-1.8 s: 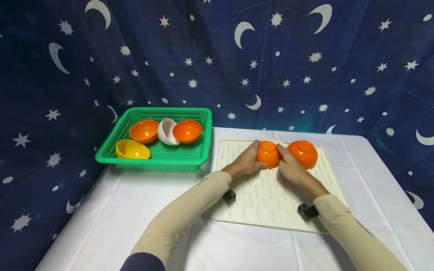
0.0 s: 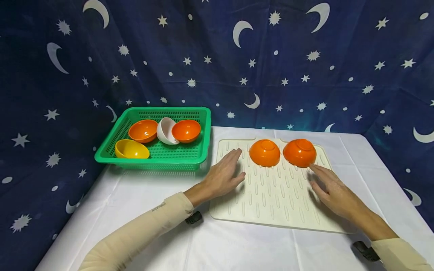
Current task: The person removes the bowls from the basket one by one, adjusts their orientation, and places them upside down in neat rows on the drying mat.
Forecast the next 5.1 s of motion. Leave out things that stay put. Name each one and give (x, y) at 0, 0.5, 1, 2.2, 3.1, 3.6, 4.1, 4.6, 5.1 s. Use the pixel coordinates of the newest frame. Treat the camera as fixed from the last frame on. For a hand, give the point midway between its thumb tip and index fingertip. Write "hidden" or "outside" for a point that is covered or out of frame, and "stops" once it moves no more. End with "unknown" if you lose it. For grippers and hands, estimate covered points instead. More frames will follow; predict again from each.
left hand: (244, 161) (243, 167) (243, 167) (204, 157) (181, 131) (182, 132) (184, 131) (184, 132) (189, 131)
right hand: (313, 175) (335, 178) (336, 181) stops

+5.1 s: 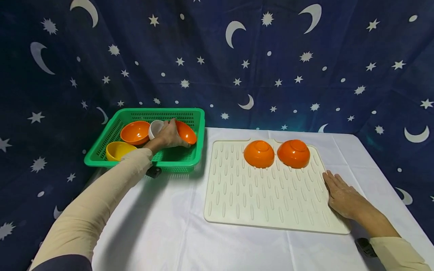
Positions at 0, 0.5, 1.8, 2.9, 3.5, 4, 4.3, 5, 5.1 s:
orange bowl: (184, 133) (185, 133) (179, 138) (191, 146) (204, 158) (210, 171) (213, 176) (222, 185) (225, 185)
left hand: (183, 132) (182, 133) (177, 137) (189, 146) (202, 157) (207, 171) (212, 176) (222, 184) (224, 184)
right hand: (330, 182) (329, 182) (331, 182) (331, 182) (331, 182) (330, 183) (331, 183) (305, 173) (290, 177)

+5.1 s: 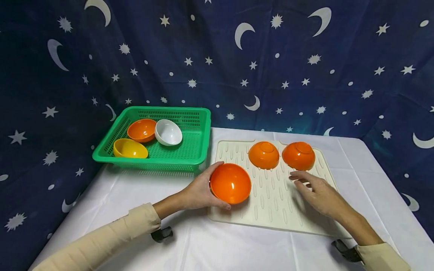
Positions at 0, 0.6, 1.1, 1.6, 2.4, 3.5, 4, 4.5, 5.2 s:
orange bowl: (231, 184) (238, 182) (238, 180) (239, 176) (240, 177) (238, 166) stops
left hand: (229, 183) (236, 183) (236, 181) (238, 167) (236, 164) (235, 166) (236, 171) stops
right hand: (295, 179) (255, 176) (254, 172) (254, 169) (258, 171) (255, 167) (251, 168) (250, 173) (249, 166)

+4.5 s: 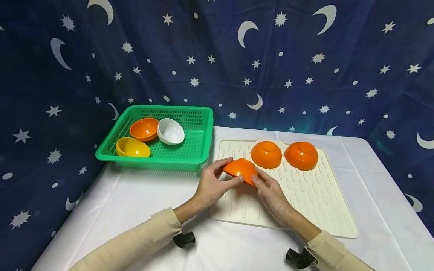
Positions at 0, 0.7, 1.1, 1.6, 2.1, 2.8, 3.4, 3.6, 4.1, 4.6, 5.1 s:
orange bowl: (241, 170) (241, 167) (241, 165) (237, 159) (235, 155) (236, 153) stops
left hand: (239, 170) (240, 169) (238, 168) (233, 161) (231, 158) (234, 155) (233, 153) (234, 153) (234, 151) (238, 174) (224, 184)
right hand: (253, 173) (252, 165) (247, 165) (242, 158) (239, 156) (242, 161) (240, 163) (241, 164) (246, 164) (256, 179) (276, 188)

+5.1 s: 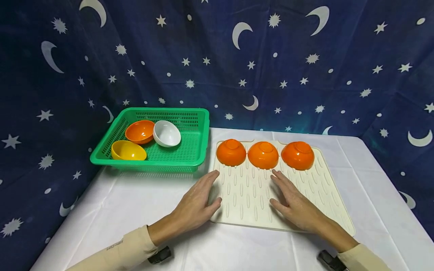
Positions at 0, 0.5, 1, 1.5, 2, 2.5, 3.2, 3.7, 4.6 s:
left hand: (220, 185) (210, 183) (200, 179) (195, 176) (173, 154) (146, 136) (156, 133) (164, 132) (169, 131)
right hand: (273, 189) (304, 185) (326, 181) (334, 182) stops

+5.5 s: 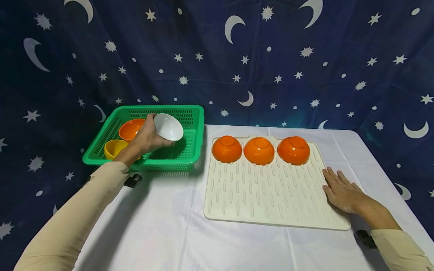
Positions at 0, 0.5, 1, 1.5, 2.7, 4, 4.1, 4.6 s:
white bowl: (168, 128) (166, 129) (165, 134) (171, 138) (196, 155) (220, 171) (223, 171) (238, 177)
left hand: (165, 128) (163, 130) (161, 137) (168, 140) (192, 157) (218, 172) (220, 172) (236, 178)

